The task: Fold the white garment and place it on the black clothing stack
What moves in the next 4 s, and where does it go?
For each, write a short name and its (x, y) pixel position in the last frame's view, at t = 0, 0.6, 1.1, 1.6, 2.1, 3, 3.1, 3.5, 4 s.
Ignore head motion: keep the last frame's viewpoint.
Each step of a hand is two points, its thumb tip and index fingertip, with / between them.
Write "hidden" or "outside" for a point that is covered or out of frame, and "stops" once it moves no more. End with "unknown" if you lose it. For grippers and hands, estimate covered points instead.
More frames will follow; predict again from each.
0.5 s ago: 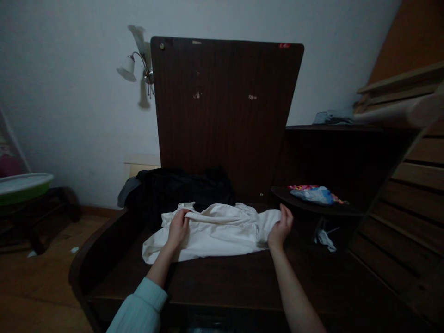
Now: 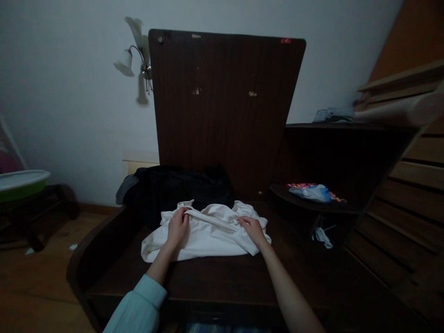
white garment: (207, 232) (212, 235) (220, 208) (220, 241) (222, 240) (221, 241) (221, 241) (218, 248) (215, 251)
left hand: (186, 214)/(190, 212) (187, 215)/(191, 213) (176, 177)/(174, 181) unknown
right hand: (239, 218)/(235, 221) (258, 231)/(253, 230) (278, 180)/(277, 183) (249, 218)/(250, 226) (249, 219)/(250, 226) (249, 218)/(251, 226) (252, 217)/(255, 225) (272, 228)/(273, 224) (291, 241)/(287, 241)

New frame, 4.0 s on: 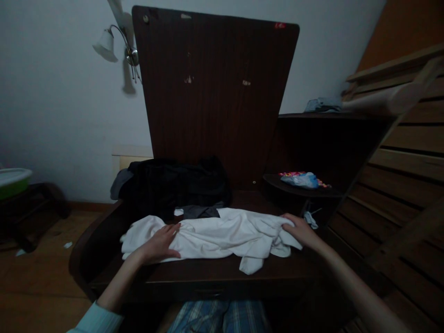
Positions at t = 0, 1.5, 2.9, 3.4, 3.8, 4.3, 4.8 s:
white garment: (214, 237) (217, 217) (201, 198) (192, 222) (184, 191) (178, 167) (177, 172)
left hand: (179, 254)/(181, 224) (142, 191)/(145, 188) (174, 217)/(171, 199) (195, 220)/(197, 210) unknown
right hand: (283, 223)/(280, 224) (258, 198)/(259, 194) (223, 205)/(227, 194) (207, 213)/(212, 213) (208, 203)/(207, 200) (212, 214)/(213, 213) (237, 217)/(233, 207)

